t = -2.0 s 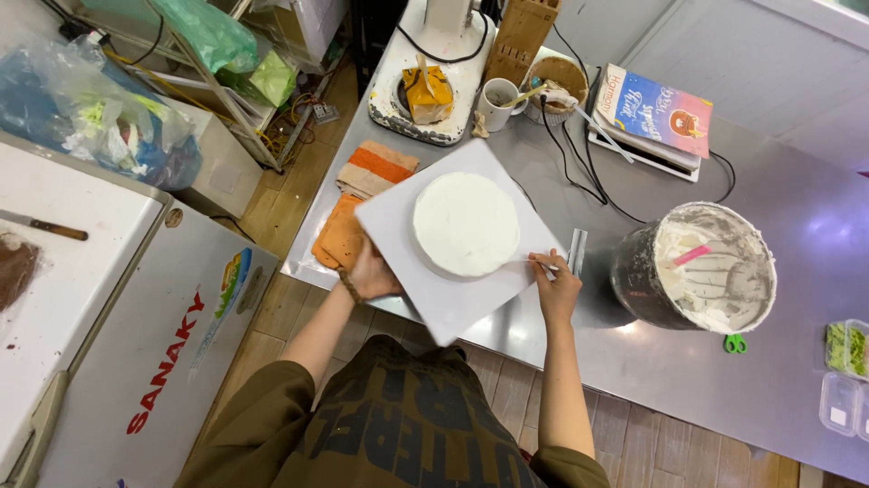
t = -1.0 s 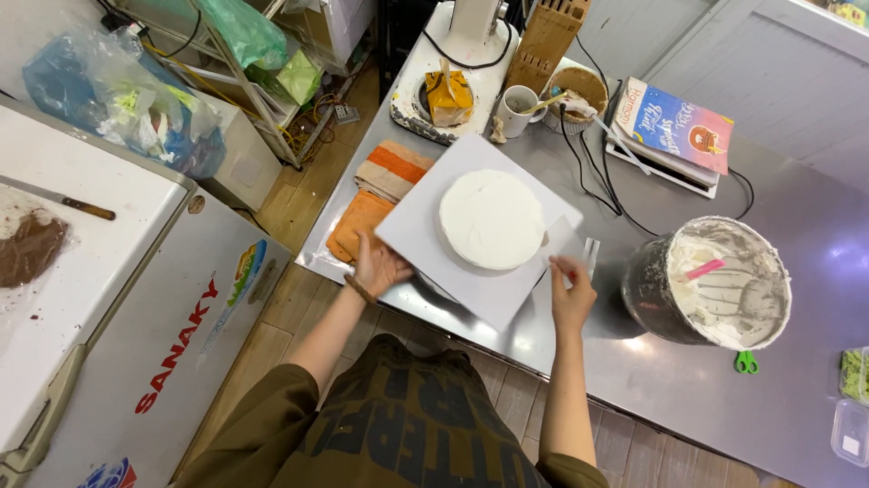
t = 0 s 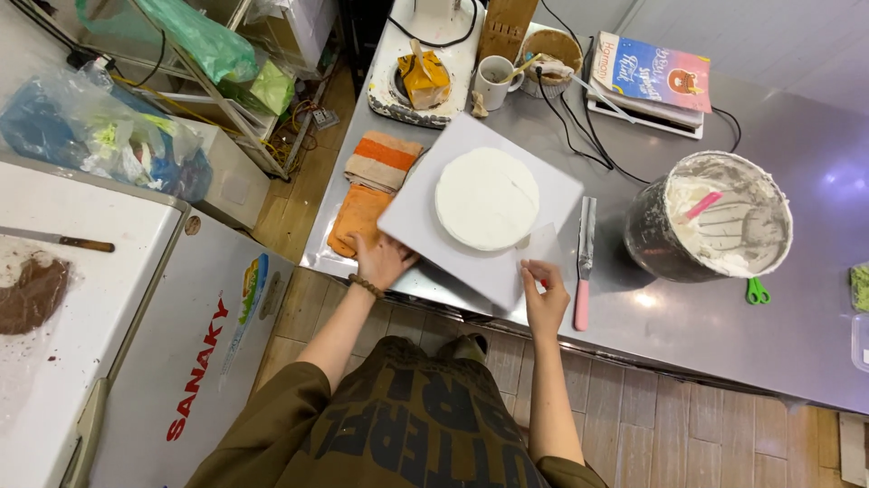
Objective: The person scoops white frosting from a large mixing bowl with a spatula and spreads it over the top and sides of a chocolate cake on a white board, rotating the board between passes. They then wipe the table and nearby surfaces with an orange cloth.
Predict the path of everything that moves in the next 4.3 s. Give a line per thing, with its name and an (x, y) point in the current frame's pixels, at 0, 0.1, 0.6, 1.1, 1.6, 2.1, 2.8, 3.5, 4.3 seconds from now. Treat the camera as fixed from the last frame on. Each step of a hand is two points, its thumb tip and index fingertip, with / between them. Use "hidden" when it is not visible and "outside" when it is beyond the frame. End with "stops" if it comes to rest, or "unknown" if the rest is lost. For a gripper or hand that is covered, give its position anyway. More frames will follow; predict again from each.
white frosted cake on square board: (486, 201) (487, 199) (478, 194) (484, 201) (478, 195) (490, 205) (462, 187) stops
clear plastic scraper: (539, 247) (540, 246) (526, 241) (521, 256) (511, 251) (526, 265) (820, 289) outside (822, 348)
round cake turntable: hidden hidden hidden (452, 246) (468, 238) (472, 236) (480, 257) stops
left hand: (352, 231)/(405, 227) (367, 238)/(417, 239) (369, 251)/(416, 249) (388, 247)/(435, 260) (390, 245)/(445, 252) (382, 246)/(434, 248) (438, 273)/(446, 269) (431, 278)/(440, 270) (425, 270)/(435, 264)
right hand: (526, 270)/(532, 263) (524, 269)/(530, 262) (513, 265)/(518, 258) (508, 276)/(514, 270) (497, 272)/(504, 264) (512, 285)/(514, 279) (796, 306)/(812, 293) (843, 324)/(847, 321) (803, 346)/(809, 350)

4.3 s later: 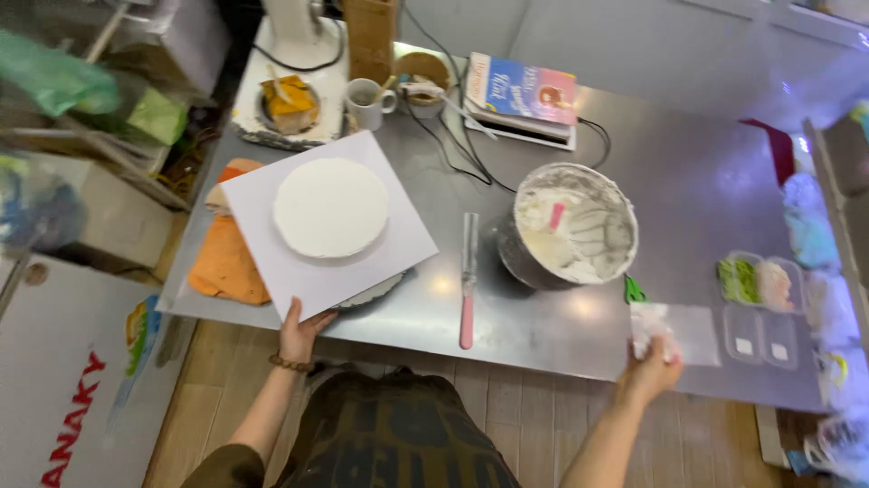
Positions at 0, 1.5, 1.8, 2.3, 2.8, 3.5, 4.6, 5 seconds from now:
white frosted cake on square board: (330, 210) (349, 201) (357, 205) (373, 220) (368, 231) (354, 230) (344, 219) (337, 214)
clear plastic scraper: (673, 333) (334, 164) (347, 206) (355, 204) (348, 200) (349, 234) (339, 207) (309, 171)
round cake turntable: (360, 278) (358, 268) (330, 267) (328, 244) (333, 220) (345, 206) (362, 210) (375, 229)
left hand: (294, 297)/(313, 290) (233, 248)/(274, 246) (211, 258)/(260, 253) (243, 268)/(294, 271) (239, 267)/(292, 271) (215, 264)/(275, 258) (211, 274)/(270, 262) (198, 265)/(257, 250)
right hand: (659, 334)/(664, 337) (339, 161)/(319, 151) (364, 213)/(338, 206) (375, 203)/(347, 199) (365, 202)/(340, 196) (367, 230)/(334, 235) (357, 206)/(328, 216) (331, 176)/(298, 170)

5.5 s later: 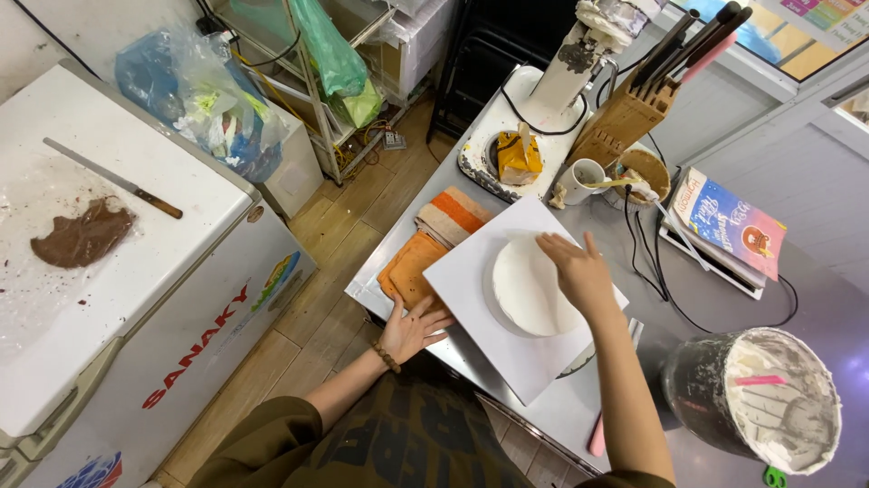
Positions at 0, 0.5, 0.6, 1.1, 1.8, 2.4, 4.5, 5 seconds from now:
clear plastic scraper: (551, 248) (566, 267) (549, 260) (779, 415) outside outside hidden hidden
round cake turntable: (557, 346) (553, 356) (548, 357) (542, 365) stops
left hand: (392, 292)/(431, 297) (403, 300)/(447, 306) (410, 301)/(454, 309) (430, 319)/(457, 318) (456, 339)/(461, 330) (461, 343)/(464, 333) (456, 316)/(455, 307) (429, 273)/(419, 276)
right hand: (563, 263)/(538, 245) (581, 285)/(548, 264) (568, 282)/(534, 258) (774, 432)/(778, 416) outside outside unknown

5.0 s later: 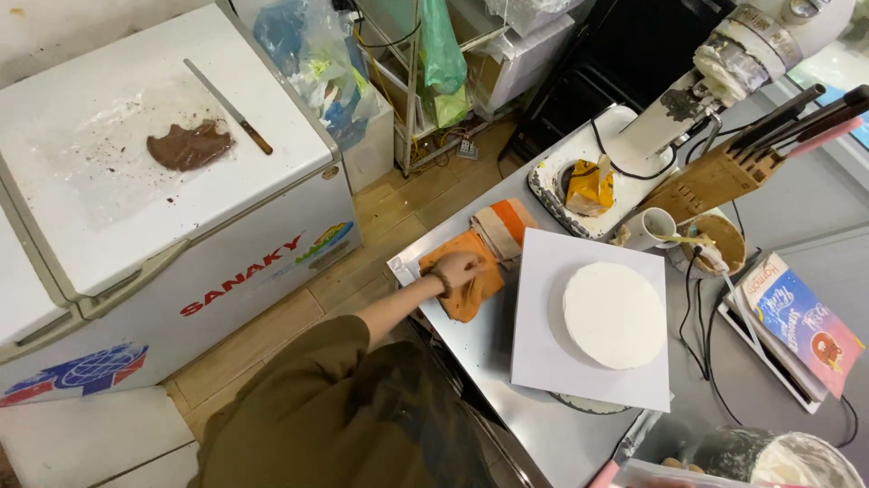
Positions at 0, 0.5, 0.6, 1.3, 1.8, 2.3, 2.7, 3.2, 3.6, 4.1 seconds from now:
clear plastic scraper: hidden (598, 380) (587, 322) (398, 245) (409, 258) (447, 283) (478, 266) (470, 270) (463, 294) (464, 305)
orange cloth: (464, 275) (407, 209) (393, 190) (354, 242) (350, 278) (379, 284) (435, 294) (397, 255) (427, 258) (413, 269)
left hand: (482, 270)/(471, 270) (404, 172)/(400, 182) (388, 149)/(385, 161) (393, 183)/(388, 190) (404, 264)/(394, 245) (422, 277)/(395, 266) (463, 300)/(450, 292) (403, 222)/(421, 231) (435, 249)/(441, 235) (429, 247)/(432, 243)

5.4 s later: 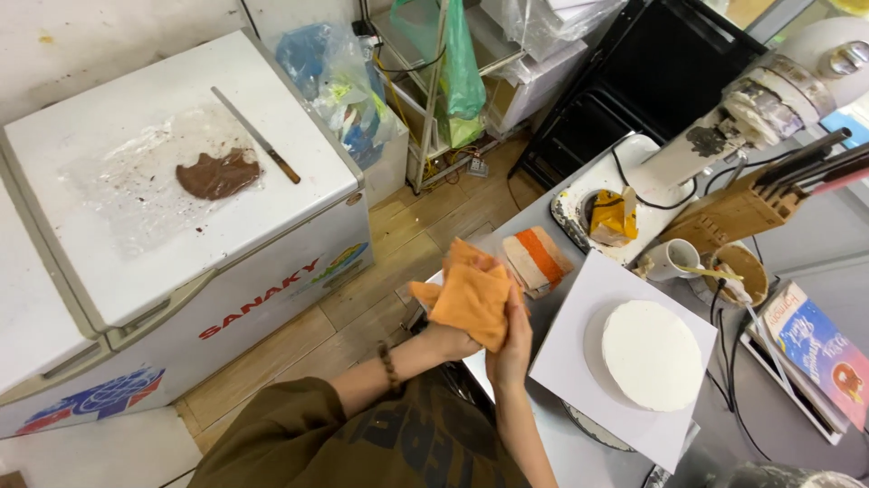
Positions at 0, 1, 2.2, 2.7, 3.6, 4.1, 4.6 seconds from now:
clear plastic scraper: (509, 298) (526, 293) (538, 322) (518, 310) (540, 307) (543, 285) (575, 278)
orange cloth: (468, 294) (459, 282) (472, 301) (474, 286) (485, 284) (481, 293) (441, 283)
left hand: (500, 323)/(500, 281) (480, 295)/(482, 287) (479, 320)/(485, 295) (495, 301)/(494, 279) (511, 300)/(506, 260) (503, 291)/(510, 263) (506, 316)/(512, 296)
right hand: (522, 302)/(508, 274) (515, 318)/(553, 293) (550, 330)/(598, 294) (510, 323)/(549, 290) (523, 319)/(541, 300) (561, 316)/(576, 291) (563, 297)/(572, 275)

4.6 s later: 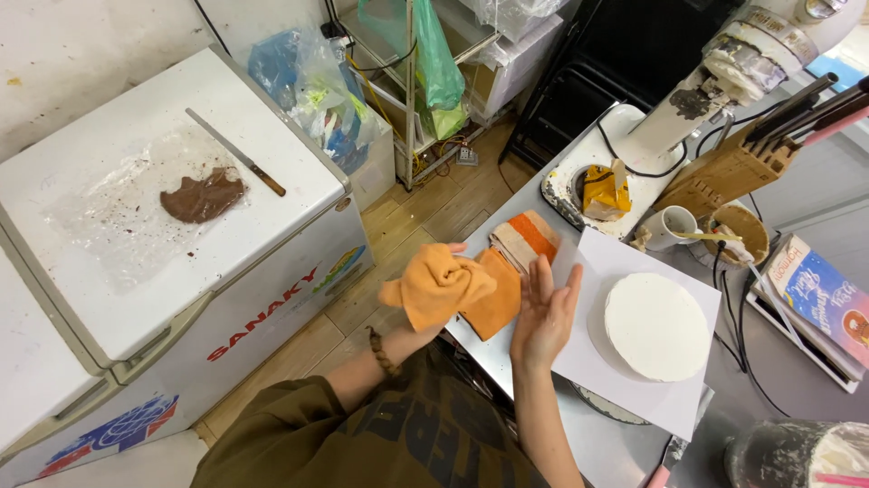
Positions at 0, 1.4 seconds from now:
clear plastic scraper: (573, 268) (591, 289)
orange cloth: (437, 286) (505, 332)
left hand: (506, 314)/(510, 293) (515, 377)/(512, 305)
right hand: (562, 290)/(571, 265) (538, 295)/(574, 275)

